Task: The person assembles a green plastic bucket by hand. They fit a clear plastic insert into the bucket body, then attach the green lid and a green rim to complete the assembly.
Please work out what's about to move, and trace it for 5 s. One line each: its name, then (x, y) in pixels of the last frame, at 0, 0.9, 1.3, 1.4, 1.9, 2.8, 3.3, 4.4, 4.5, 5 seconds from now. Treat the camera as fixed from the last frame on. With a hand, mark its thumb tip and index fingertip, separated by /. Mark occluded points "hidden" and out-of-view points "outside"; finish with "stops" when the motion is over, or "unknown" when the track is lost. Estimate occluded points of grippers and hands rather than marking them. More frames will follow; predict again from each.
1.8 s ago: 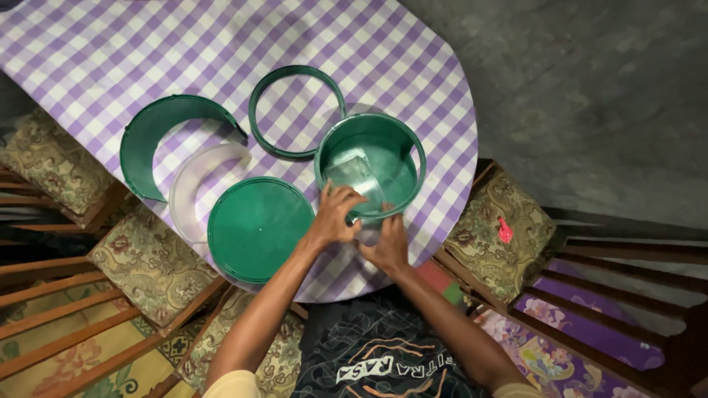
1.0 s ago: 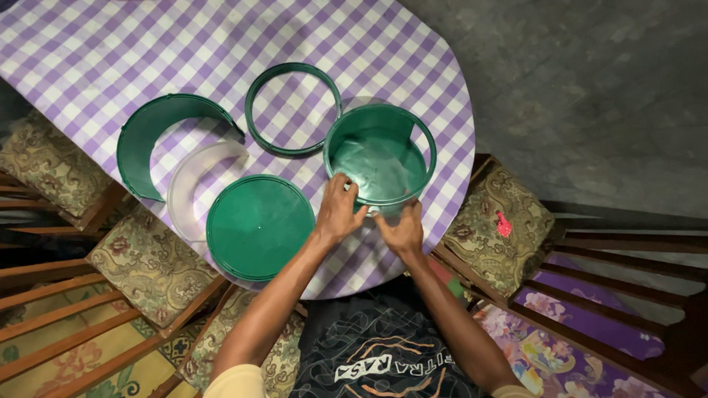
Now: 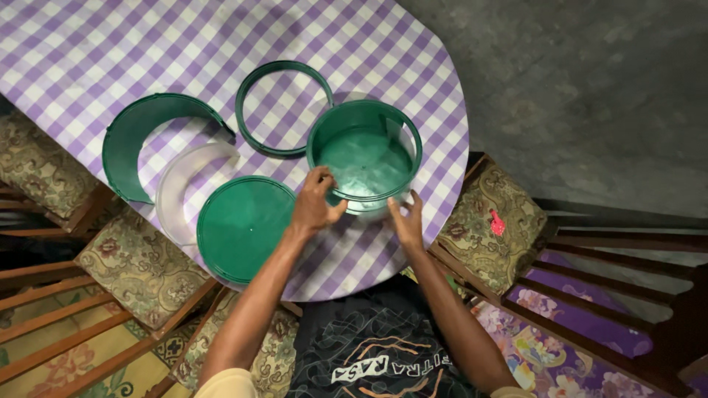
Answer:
green plastic bucket body: (364, 154) (350, 156) (346, 160) (348, 162) (348, 168) stops
clear curved plastic insert: (374, 206) (356, 206) (351, 210) (353, 211) (353, 209) (372, 203) (376, 201) (343, 212) (336, 216) (342, 214)
left hand: (344, 200)/(333, 187) (317, 200)/(312, 186) (313, 207)/(311, 189) (313, 208)/(313, 190) (317, 214)/(321, 193) (399, 172)/(399, 164) (386, 171)/(387, 164) (302, 197)/(309, 176) (303, 208)/(312, 187) (312, 212)/(316, 197)
right hand: (390, 199)/(417, 190) (368, 189)/(338, 184) (377, 185)/(368, 184) (383, 174)/(376, 173) (388, 185)/(384, 186) (405, 161)/(402, 163) (412, 178)/(402, 178) (349, 228)/(349, 195) (352, 236)/(344, 211) (355, 225)/(341, 214)

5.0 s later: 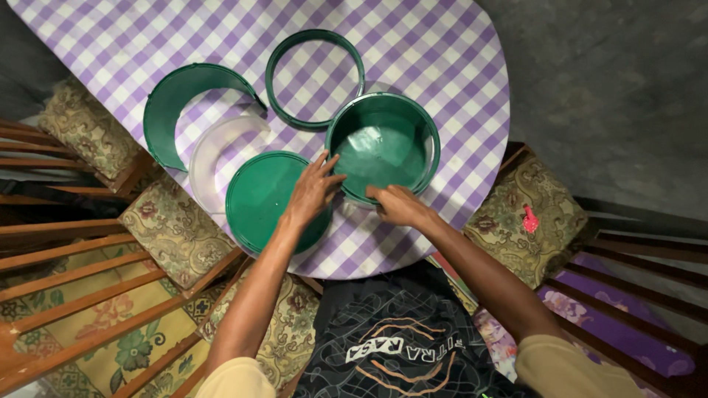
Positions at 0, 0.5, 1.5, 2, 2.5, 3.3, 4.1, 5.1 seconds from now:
green plastic bucket body: (383, 149) (381, 149) (365, 139) (367, 138) (369, 138) (370, 136) (369, 137) (379, 141)
clear curved plastic insert: (370, 196) (380, 187) (401, 169) (405, 167) (408, 169) (407, 169) (402, 179) hidden
left hand: (339, 192)/(345, 177) (410, 205)/(406, 170) (395, 169)/(394, 146) (398, 169)/(400, 146) (408, 167)/(406, 150) (413, 147)/(416, 122) (423, 154)/(416, 112) (437, 183)/(436, 132)
right hand: (382, 208)/(368, 196) (451, 171)/(452, 162) (422, 162)/(415, 154) (426, 162)/(419, 154) (427, 161)/(419, 156) (428, 158)/(424, 147) (427, 160)/(423, 141) (446, 144)/(432, 146)

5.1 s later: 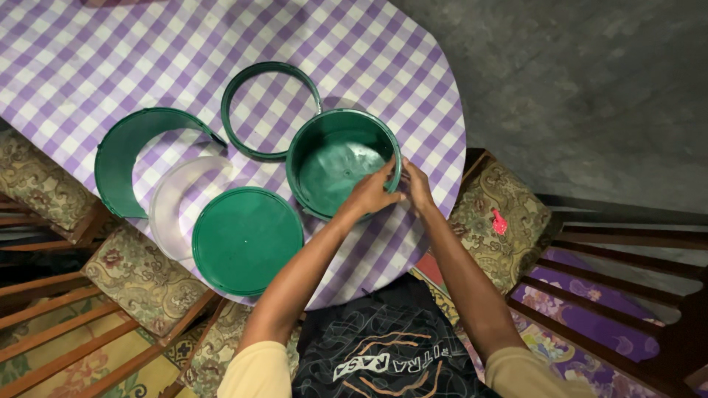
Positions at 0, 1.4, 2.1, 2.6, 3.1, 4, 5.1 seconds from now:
green plastic bucket body: (343, 164) (343, 168) (351, 164) (351, 162) (353, 163) stops
clear curved plastic insert: hidden (336, 217) (326, 207) (328, 205) (333, 211) stops
left hand: (402, 199)/(395, 151) (312, 221)/(303, 211) (321, 215)/(315, 210) (306, 209)/(317, 183) (316, 200)/(316, 200) (308, 197)/(322, 192) (308, 196)/(319, 191)
right hand: (408, 160)/(396, 163) (352, 228)/(348, 219) (339, 224)/(337, 211) (347, 217)/(345, 214) (349, 216)/(347, 211) (350, 217)/(352, 214) (360, 224)/(371, 219)

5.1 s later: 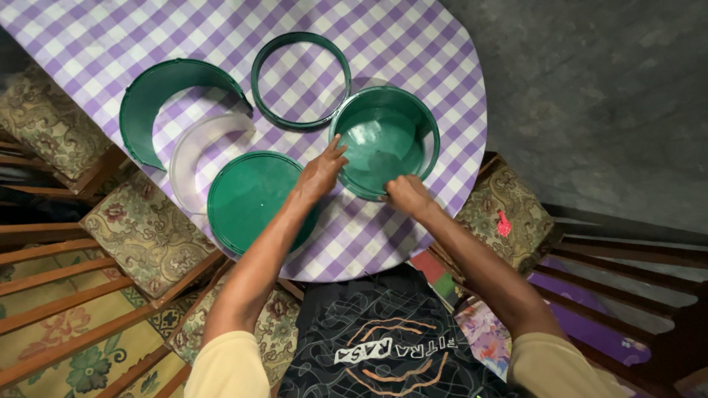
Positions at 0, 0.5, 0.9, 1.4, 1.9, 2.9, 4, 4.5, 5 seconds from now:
left hand: (333, 166)/(344, 162) (334, 166)/(320, 137) (341, 159)/(331, 142) (345, 149)/(321, 141) (349, 157)/(327, 140) (351, 138)/(349, 121) (297, 151)/(296, 152) (209, 206)/(197, 193) (220, 229)/(202, 219)
right hand: (381, 200)/(392, 196) (410, 154)/(416, 148) (432, 142)/(438, 133) (442, 140)/(455, 137) (439, 142)/(444, 128) (448, 136)/(451, 119) (419, 130)/(426, 113) (304, 188)/(307, 168) (305, 183)/(307, 173)

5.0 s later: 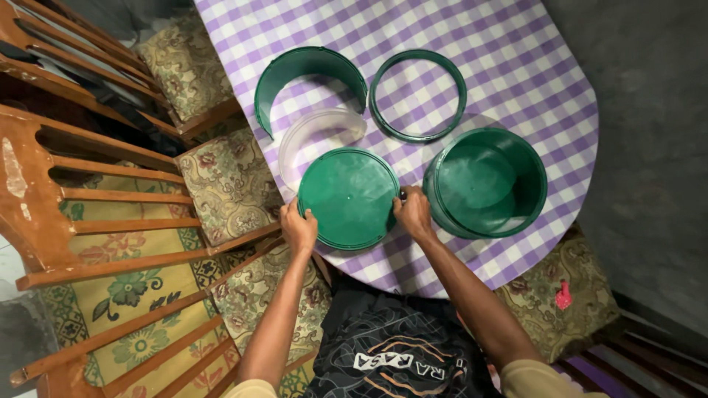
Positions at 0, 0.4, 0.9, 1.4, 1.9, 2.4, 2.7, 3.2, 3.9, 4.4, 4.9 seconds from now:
green plastic bucket body: (486, 182) (486, 182) (486, 182) (486, 182) (486, 182) (486, 182) (486, 182) (461, 186) (476, 190) (479, 190) (468, 193)
round green plastic lid: (348, 199) (351, 195) (375, 174) (471, 131) (515, 133) (515, 171) (542, 187) (538, 186) (564, 187) (570, 190) (545, 183)
left hand: (308, 210)/(297, 195) (307, 201)/(293, 186) (315, 162)/(314, 144) (408, 173)/(410, 151) (459, 178)/(454, 164) (449, 184)/(455, 162) (406, 174)/(411, 163) (424, 202)/(421, 188) (427, 196)/(425, 185) (431, 198)/(425, 189) (427, 192)/(423, 181)
right hand: (395, 197)/(400, 189) (399, 196)/(407, 193) (432, 190)/(435, 178) (500, 187)/(506, 181) (507, 197)/(519, 181) (573, 195)/(573, 186) (609, 206)/(603, 208) (598, 212)/(594, 207) (616, 224)/(612, 223) (619, 230)/(613, 229) (597, 217)/(600, 216)

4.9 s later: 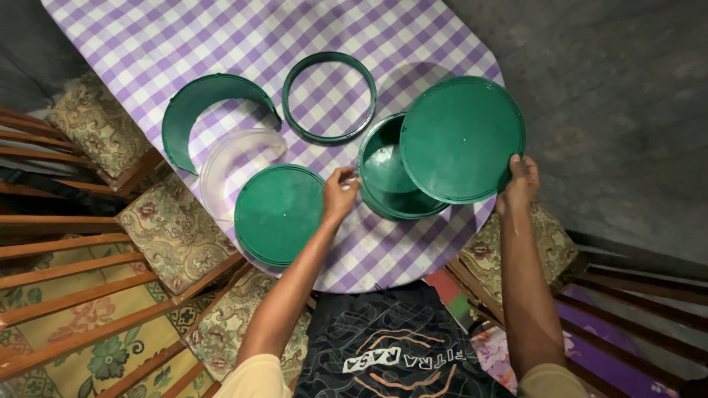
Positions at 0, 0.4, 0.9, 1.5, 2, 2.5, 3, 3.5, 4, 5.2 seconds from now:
green plastic bucket body: (396, 169) (406, 170) (406, 170) (412, 168) (409, 160) (406, 158) (407, 158) (404, 166) (376, 175) hidden
round green plastic lid: (462, 139) (478, 133) (479, 134) (513, 126) (528, 132) (528, 135) (517, 133) (481, 139) (438, 153) (420, 152)
left hand: (359, 180)/(353, 170) (319, 148)/(321, 138) (345, 154)/(350, 142) (376, 188)/(362, 170) (366, 170)/(362, 158) (362, 164)/(363, 163) (363, 166)/(363, 161) (372, 183)/(359, 169) (367, 183)/(359, 170) (366, 161)/(363, 152)
right hand: (515, 157)/(517, 156) (528, 158)/(532, 157) (528, 161)/(530, 162) (551, 165)/(552, 168) (569, 173)/(564, 170) (569, 176)/(568, 174) (560, 172)/(558, 170) (530, 166)/(532, 167) (491, 163)/(495, 160) (466, 171)/(477, 167)

